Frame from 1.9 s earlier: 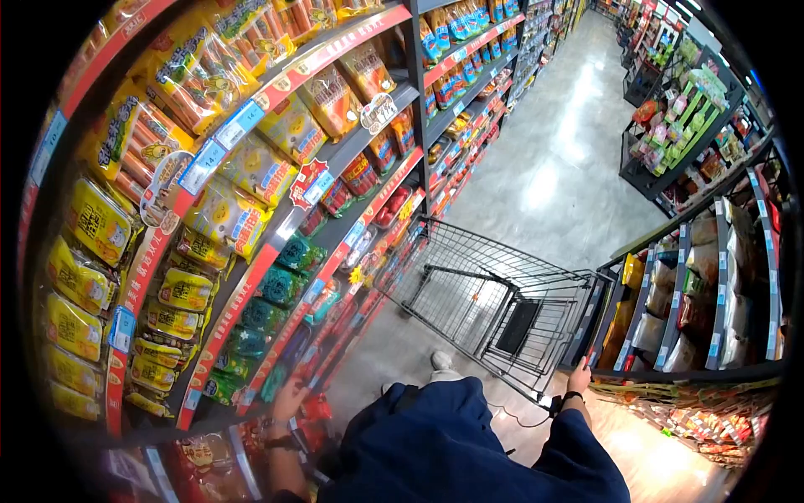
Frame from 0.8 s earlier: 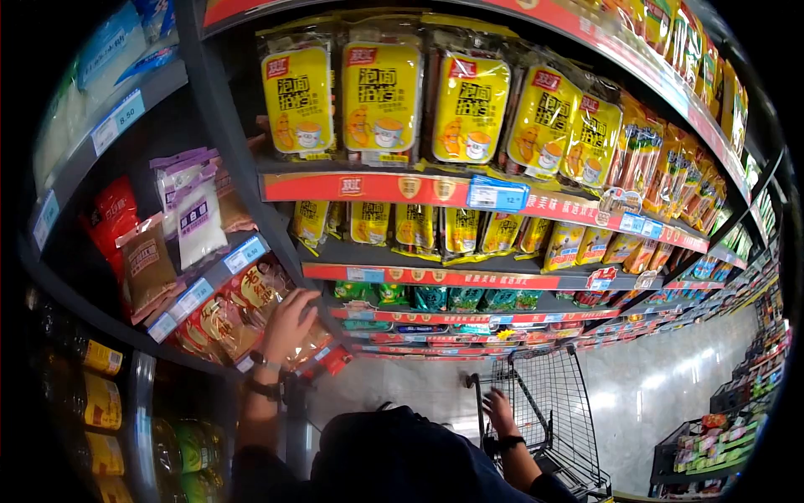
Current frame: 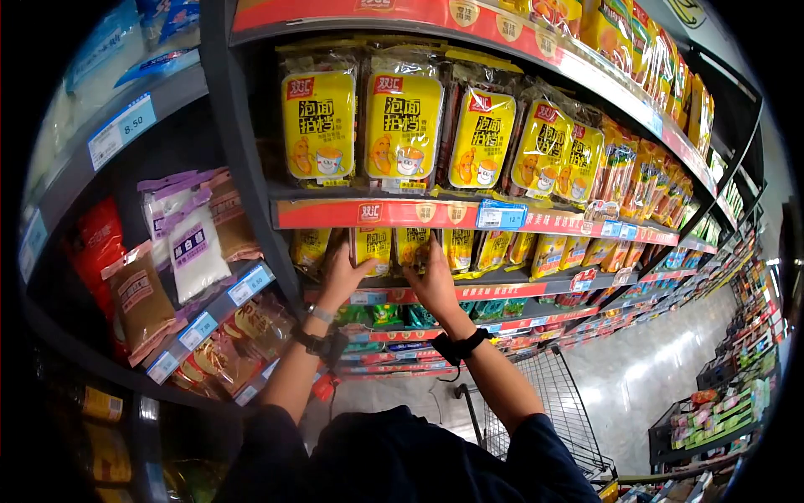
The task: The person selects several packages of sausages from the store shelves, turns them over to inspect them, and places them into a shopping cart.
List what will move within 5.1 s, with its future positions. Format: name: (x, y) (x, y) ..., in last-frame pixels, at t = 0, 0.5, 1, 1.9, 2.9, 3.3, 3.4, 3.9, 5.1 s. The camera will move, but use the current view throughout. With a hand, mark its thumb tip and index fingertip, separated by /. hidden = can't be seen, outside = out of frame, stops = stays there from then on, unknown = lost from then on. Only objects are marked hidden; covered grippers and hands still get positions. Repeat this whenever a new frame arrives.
black wire shopping cart: (540, 415) (540, 415) (540, 415) (540, 415) (540, 415) (540, 415) (540, 415) (540, 415) (560, 419)
slim yellow sausage pack: (372, 248) (364, 300) (391, 325) (543, 382) (502, 436) (507, 440) (506, 444) (505, 441) (499, 447)
slim yellow sausage pack: (413, 248) (416, 307) (445, 333) (547, 426) (495, 454) (495, 458) (493, 460) (497, 456) (502, 458)
left hand: (373, 256)/(358, 238) (370, 295)/(367, 274) (388, 330)/(390, 324) (542, 391)/(540, 385) (500, 437)/(499, 432) (504, 441)/(505, 436) (503, 443)/(503, 438) (504, 435)/(502, 432) (524, 384)/(530, 383)
right hand: (410, 262)/(431, 231) (408, 308)/(408, 281) (445, 341)/(439, 329) (554, 421)/(552, 423) (500, 452)/(502, 457) (500, 454)/(502, 458) (495, 455)/(497, 460) (503, 450)/(504, 459) (504, 424)/(503, 428)

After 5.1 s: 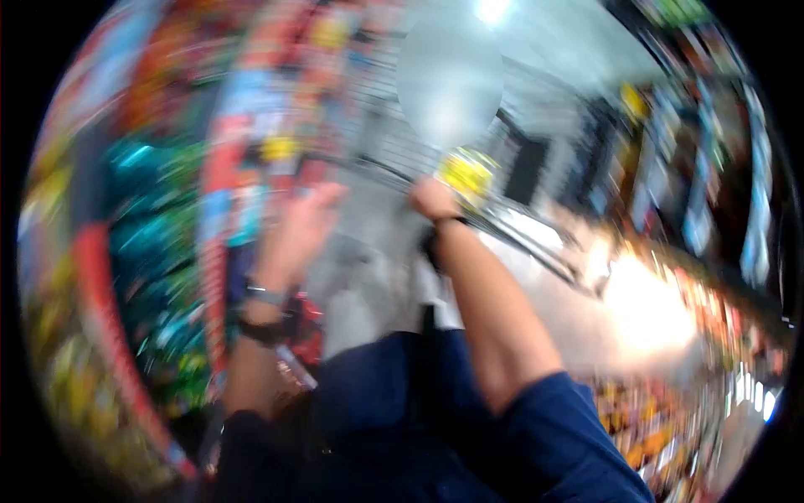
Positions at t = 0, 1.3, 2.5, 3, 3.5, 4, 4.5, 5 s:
black wire shopping cart: (465, 176) (460, 130) stops
slim yellow sausage pack: hidden (134, 463) (154, 457) (261, 246) (355, 139) (390, 138) (400, 125) (405, 159)
slim yellow sausage pack: hidden (133, 500) (160, 468) (480, 95) (434, 154) (428, 163) stops
left hand: (330, 213)/(339, 191) (132, 457)/(117, 461) (182, 475)/(153, 454) (255, 270)/(234, 252) (358, 145)/(354, 145) (386, 142)/(380, 143) (377, 141)/(371, 134) (383, 149)/(375, 140)
right hand: (415, 200)/(421, 202) (119, 468)/(97, 467) (190, 470)/(149, 433) (472, 112)/(470, 104) (429, 161)/(433, 157) (422, 165)/(431, 170) (404, 123)/(401, 118) (404, 157)/(417, 161)

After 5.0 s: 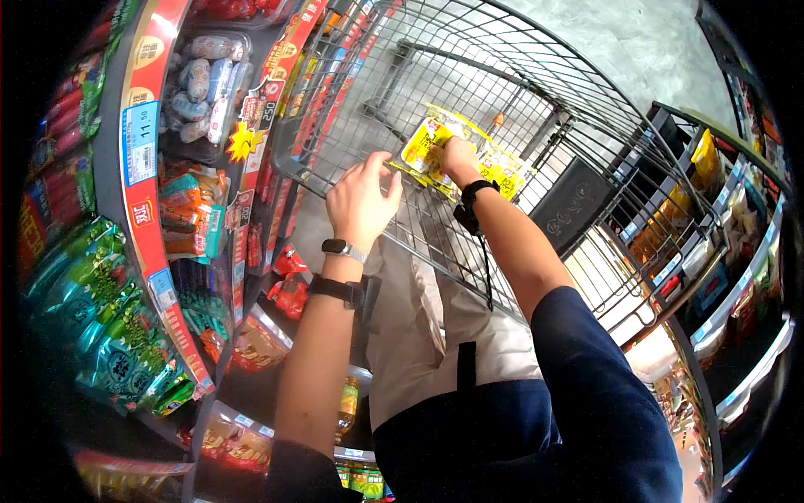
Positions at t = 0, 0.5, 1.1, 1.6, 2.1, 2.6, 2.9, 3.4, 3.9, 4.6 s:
yellow cartoon-egg sausage bag: hidden hidden hidden hidden hidden hidden outside (174, 484) outside (186, 494)
left hand: (396, 171)/(387, 154) (393, 171)/(385, 159) (396, 192)/(382, 168) (199, 454)/(191, 454) outside outside outside (186, 495)/(171, 481) outside outside
right hand: (427, 146)/(444, 152) (439, 145)/(447, 150) (499, 169)/(491, 161) (355, 302)/(352, 276) unknown

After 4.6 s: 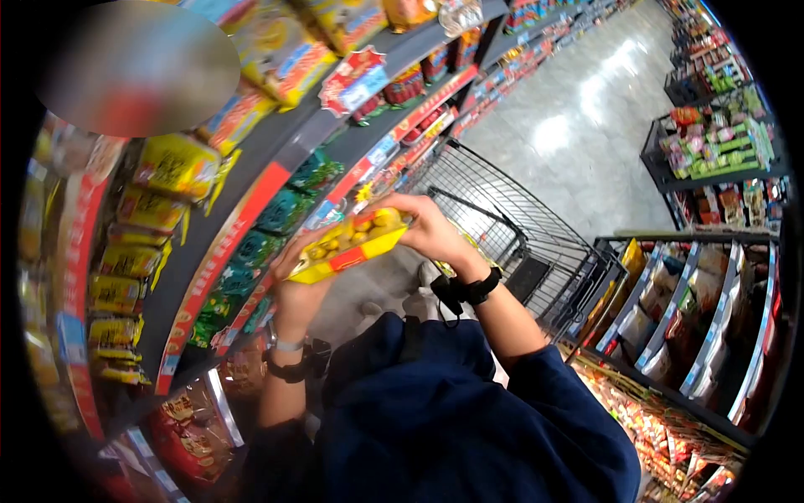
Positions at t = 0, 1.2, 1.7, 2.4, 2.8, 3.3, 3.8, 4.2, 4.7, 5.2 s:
black wire shopping cart: (502, 239) (502, 239) (502, 239) (504, 255) (511, 251) (528, 212) (532, 183) (536, 200) stops
yellow cartoon-egg sausage bag: (349, 245) (428, 224) (450, 180) stops
yellow cartoon-egg sausage bag: (235, 119) (235, 119) (235, 119) (235, 119) (235, 119) (235, 119) (235, 119) (235, 119) (253, 92) (320, 229)
left hand: (338, 256)/(327, 227) (380, 275)/(374, 258) (376, 281)/(372, 262) (310, 326)/(311, 307) (311, 329)/(312, 308) (356, 299)/(355, 277) (358, 276)/(347, 252) (261, 122)/(232, 105) (249, 50)/(216, 56) (322, 267)/(293, 226)
right hand: (381, 234)/(371, 208) (427, 220)/(423, 208) (426, 230)/(427, 235) (452, 287)/(458, 277) (466, 282)/(472, 283) (477, 238)/(481, 239) (479, 226)/(481, 227) (443, 179)/(442, 172) (406, 168)/(398, 158) (347, 257)/(320, 206)

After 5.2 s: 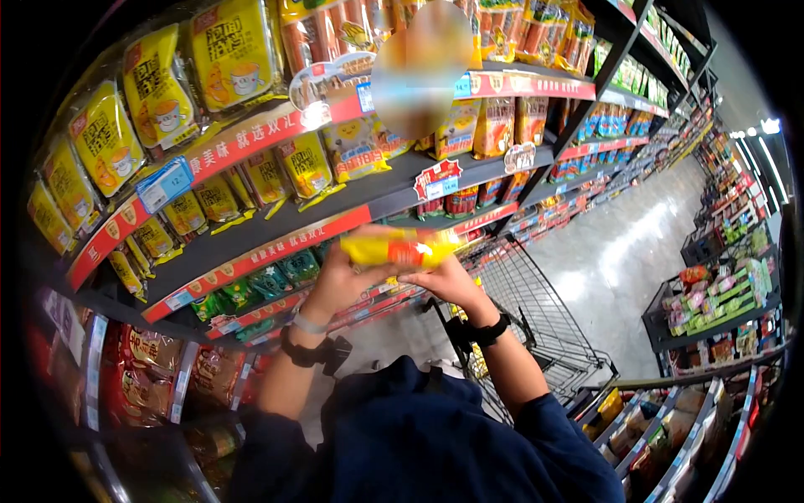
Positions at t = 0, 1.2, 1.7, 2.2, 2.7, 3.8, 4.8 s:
black wire shopping cart: (528, 321) (528, 321) (528, 321) (528, 321) (528, 321) (548, 311) (560, 297)
yellow cartoon-egg sausage bag: (397, 250) (510, 272) (504, 275) (489, 269) (524, 247) stops
left hand: (398, 263)/(395, 232) (478, 293)/(473, 278) (486, 280)/(484, 265) (482, 287)/(485, 273) (483, 287)/(486, 273) (389, 307)/(391, 299) (451, 130)/(429, 109)
right hand: (403, 277)/(399, 239) (494, 295)/(493, 289) (488, 283)/(487, 284) (468, 282)/(472, 275) (490, 314)/(484, 318) (520, 343)/(521, 345) (465, 124)/(469, 106)

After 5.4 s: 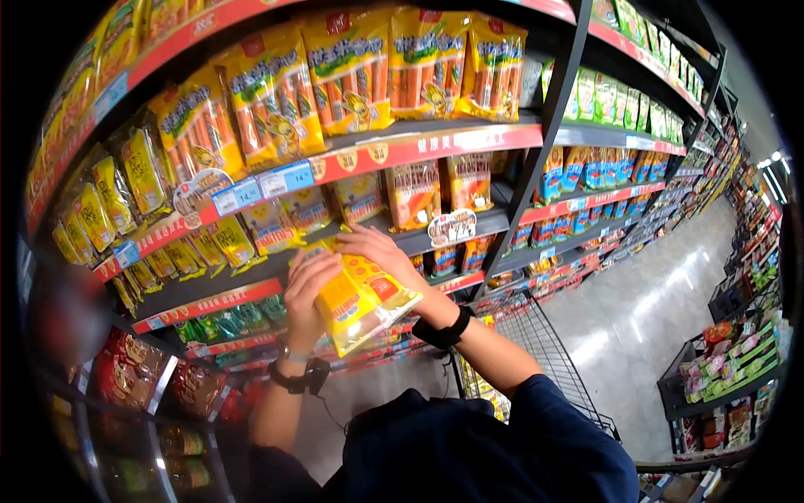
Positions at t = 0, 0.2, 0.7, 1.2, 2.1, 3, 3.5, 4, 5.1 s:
yellow cartoon-egg sausage bag: (356, 296) (363, 288) (416, 299) (398, 311) (481, 319) (528, 397) (527, 397) (535, 379) hidden
orange and white sesame sausage bag: (413, 194) (413, 194) (413, 194) (413, 194) (413, 194) (413, 194) (413, 194) (413, 194) (402, 213)
left hand: (347, 282)/(339, 260) (361, 297)/(352, 279) (405, 318)/(407, 303) (382, 335)/(383, 315) (473, 340)/(472, 324) (444, 342)/(442, 337) (436, 363)/(433, 356) (430, 326)/(430, 314) (392, 220)/(383, 202)
right hand: (355, 278)/(344, 247) (374, 315)/(368, 285) (418, 303)/(416, 298) (391, 321)/(398, 306) (478, 326)/(491, 317) (518, 392)/(519, 405) (505, 403)/(523, 399) (505, 367)/(502, 366) (409, 209)/(407, 197)

